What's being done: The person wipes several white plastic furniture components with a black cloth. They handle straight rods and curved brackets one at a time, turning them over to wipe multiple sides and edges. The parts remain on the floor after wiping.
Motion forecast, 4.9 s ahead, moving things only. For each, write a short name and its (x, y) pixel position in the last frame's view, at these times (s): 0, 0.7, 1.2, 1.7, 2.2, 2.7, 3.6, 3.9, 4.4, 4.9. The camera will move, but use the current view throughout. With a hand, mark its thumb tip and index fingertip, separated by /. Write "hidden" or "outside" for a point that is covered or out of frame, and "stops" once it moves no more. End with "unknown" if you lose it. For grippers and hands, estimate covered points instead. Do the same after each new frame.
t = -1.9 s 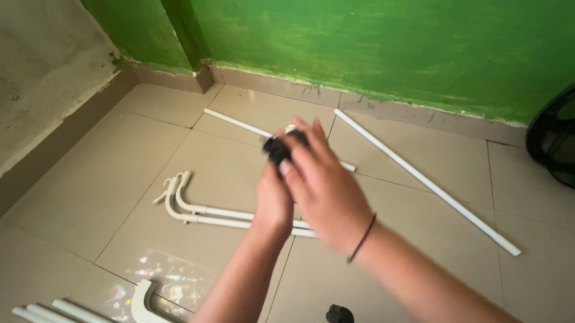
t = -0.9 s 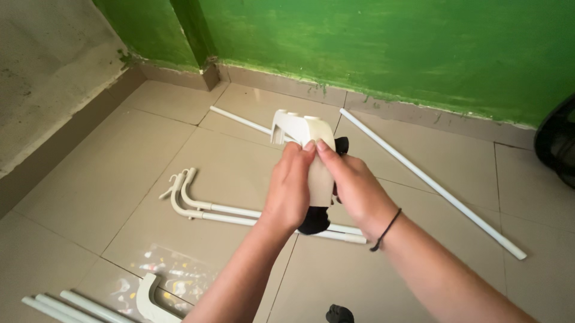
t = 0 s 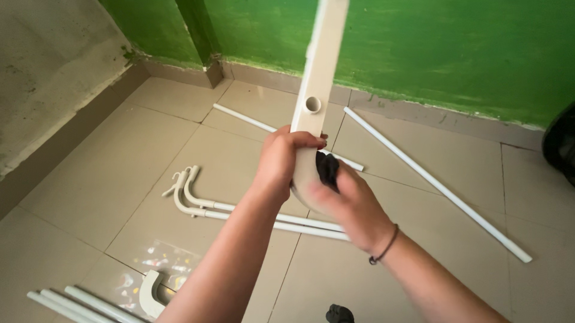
white curved plastic bracket: (322, 61) (346, 66) (345, 73) (312, 53) (326, 58) (253, 59) (186, 77) (194, 75) (221, 75) (218, 70)
black cloth: (328, 170) (300, 238) (320, 228) (329, 236) (326, 223) (335, 213) (381, 217) (376, 216) (368, 188) (344, 215)
left hand: (315, 139)/(319, 137) (311, 152)/(323, 145) (305, 161)/(313, 158) (285, 146)/(294, 140) (301, 144)/(305, 143) (270, 121)/(281, 117) (266, 154)/(262, 125) (270, 153)/(262, 124) (280, 153)/(276, 127) (277, 150)/(273, 124)
right hand: (309, 187)/(315, 170) (320, 208)/(305, 190) (312, 214)/(305, 200) (329, 229)/(320, 206) (305, 221)/(309, 199) (319, 198)/(329, 173) (409, 183)/(389, 174) (407, 190)/(378, 182) (346, 200)/(347, 178) (343, 223)/(325, 192)

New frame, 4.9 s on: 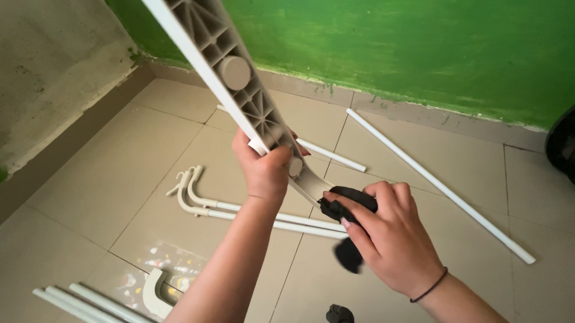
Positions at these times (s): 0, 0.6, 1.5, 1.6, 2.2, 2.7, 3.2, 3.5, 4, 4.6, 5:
white curved plastic bracket: (225, 72) (263, 81) (248, 77) (265, 85) (239, 84) (267, 78) (206, 92) (258, 144) (249, 121) (267, 103) (272, 128)
black cloth: (349, 215) (326, 211) (349, 232) (349, 233) (339, 237) (326, 233) (338, 229) (340, 247) (314, 199) (336, 187) (338, 168)
left hand: (282, 150)/(279, 125) (293, 155)/(288, 132) (288, 157)/(282, 134) (299, 165)/(292, 142) (273, 159)/(267, 138) (292, 153)/(287, 133) (271, 162)/(275, 126) (286, 186)/(294, 160) (273, 137)/(282, 132) (288, 120)/(285, 127) (289, 180)/(258, 159)
right hand: (348, 223)/(330, 192) (327, 221)/(312, 200) (356, 239)/(329, 214) (355, 238)/(323, 215) (345, 243)/(314, 218) (338, 233)/(322, 213) (350, 224)/(331, 204) (335, 199)/(319, 185) (314, 153)/(304, 143) (332, 141)/(320, 128) (334, 139)/(323, 133)

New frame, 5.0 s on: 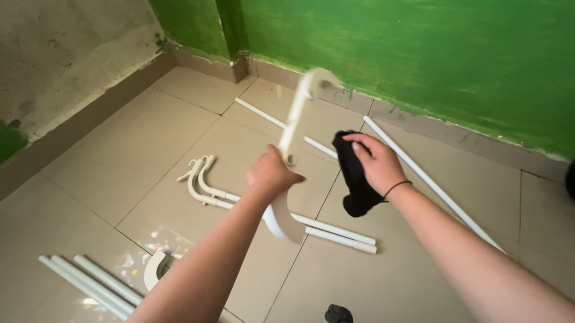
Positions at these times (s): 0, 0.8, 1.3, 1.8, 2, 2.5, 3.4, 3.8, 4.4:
white curved plastic bracket: (292, 127) (382, 160) (437, 159) (444, 162) (429, 170) (403, 153) (360, 179) (301, 164) (330, 157)
black cloth: (354, 175) (368, 188) (413, 191) (418, 186) (458, 191) (490, 180) (454, 216) (401, 188) (292, 185)
left hand: (302, 181)/(273, 157) (330, 194)/(328, 163) (360, 189)/(354, 171) (355, 189)/(359, 175) (327, 192)/(335, 177) (290, 177)/(304, 168) (264, 197)/(281, 186) (221, 205)/(231, 181) (268, 196)/(266, 165)
right hand: (353, 146)/(343, 138) (367, 145)/(368, 155) (420, 148)/(417, 150) (437, 144)/(431, 150) (470, 150)/(465, 155) (529, 129)/(526, 134) (491, 179)/(473, 174) (427, 137)/(423, 139) (285, 168)/(279, 157)

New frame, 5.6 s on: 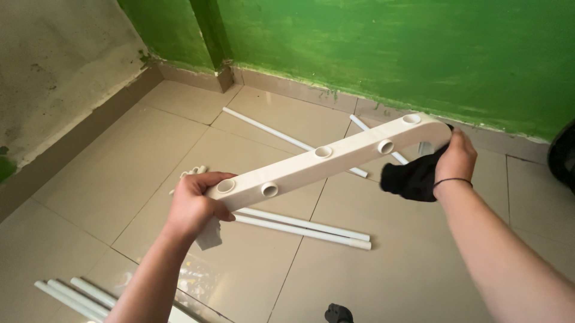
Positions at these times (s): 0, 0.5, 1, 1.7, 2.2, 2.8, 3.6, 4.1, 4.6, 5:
white curved plastic bracket: (323, 161) (343, 203) (336, 168) (349, 153) (345, 150) (364, 159) (359, 176) (363, 177) (363, 147) (360, 133)
black cloth: (415, 175) (431, 190) (351, 145) (331, 183) (364, 127) (382, 165) (396, 150) (389, 180) (328, 200) (401, 153)
left hand: (226, 217)/(236, 183) (270, 252)/(270, 233) (309, 216)/(292, 207) (309, 220)/(301, 203) (305, 212)/(292, 182) (315, 218)/(303, 188) (306, 222)/(299, 196) (311, 225)/(304, 197) (327, 181)/(318, 157) (316, 166)/(314, 144)
right hand: (457, 130)/(446, 126) (478, 156)/(467, 151) (350, 158)/(338, 144) (313, 196)/(302, 182) (368, 144)/(359, 124) (401, 151)/(393, 128) (398, 163)/(395, 145) (404, 157)/(402, 141) (323, 174)/(323, 149) (387, 110)/(385, 99)

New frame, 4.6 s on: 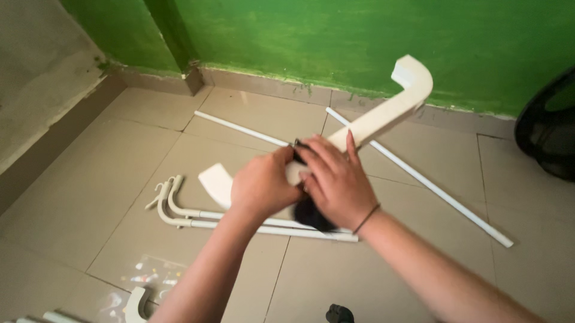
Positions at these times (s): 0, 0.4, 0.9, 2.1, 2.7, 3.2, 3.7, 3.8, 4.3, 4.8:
white curved plastic bracket: (340, 144) (336, 130) (335, 132) (305, 175) (287, 152) (280, 164) (295, 167) (301, 170) (295, 175) (299, 186)
black cloth: (310, 202) (378, 145) (303, 178) (392, 165) (381, 171) (387, 182) (309, 186) (296, 183) (322, 175) (280, 181)
left hand: (307, 183)/(295, 158) (294, 168)/(290, 145) (297, 177)/(284, 152) (235, 224)/(228, 195) (190, 159)/(153, 155) (218, 173)/(213, 151) (242, 180)/(228, 161) (247, 180)/(234, 161) (241, 183)/(230, 162) (252, 194)/(237, 167)
right hand: (302, 176)/(300, 149) (360, 104)/(358, 92) (308, 167)/(292, 138) (389, 118)/(387, 114) (417, 123)/(408, 118) (409, 138)/(412, 131) (306, 183)/(306, 170) (289, 191)/(282, 173) (310, 183)/(299, 170) (277, 198)/(267, 180)

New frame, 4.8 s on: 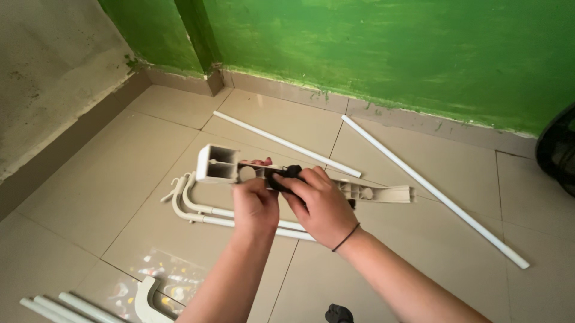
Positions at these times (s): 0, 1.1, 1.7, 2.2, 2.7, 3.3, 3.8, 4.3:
white curved plastic bracket: (310, 186) (324, 181) (343, 192) (336, 179) (332, 166) (329, 174) (330, 150) (321, 125)
black cloth: (292, 179) (371, 189) (440, 176) (368, 147) (326, 200) (333, 197) (316, 191) (338, 192)
left hand: (264, 191)/(251, 165) (261, 160)/(251, 161) (225, 139)/(240, 132) (246, 164)/(256, 148) (240, 161)/(249, 141) (265, 168)/(271, 149) (258, 150)/(304, 147) (301, 173)/(303, 186)
right hand: (288, 195)/(280, 178) (320, 202)/(336, 164) (367, 212)/(352, 184) (376, 142)/(382, 123) (340, 179)/(337, 152) (342, 175)/(342, 157) (318, 193)/(326, 159) (353, 183)/(337, 162)

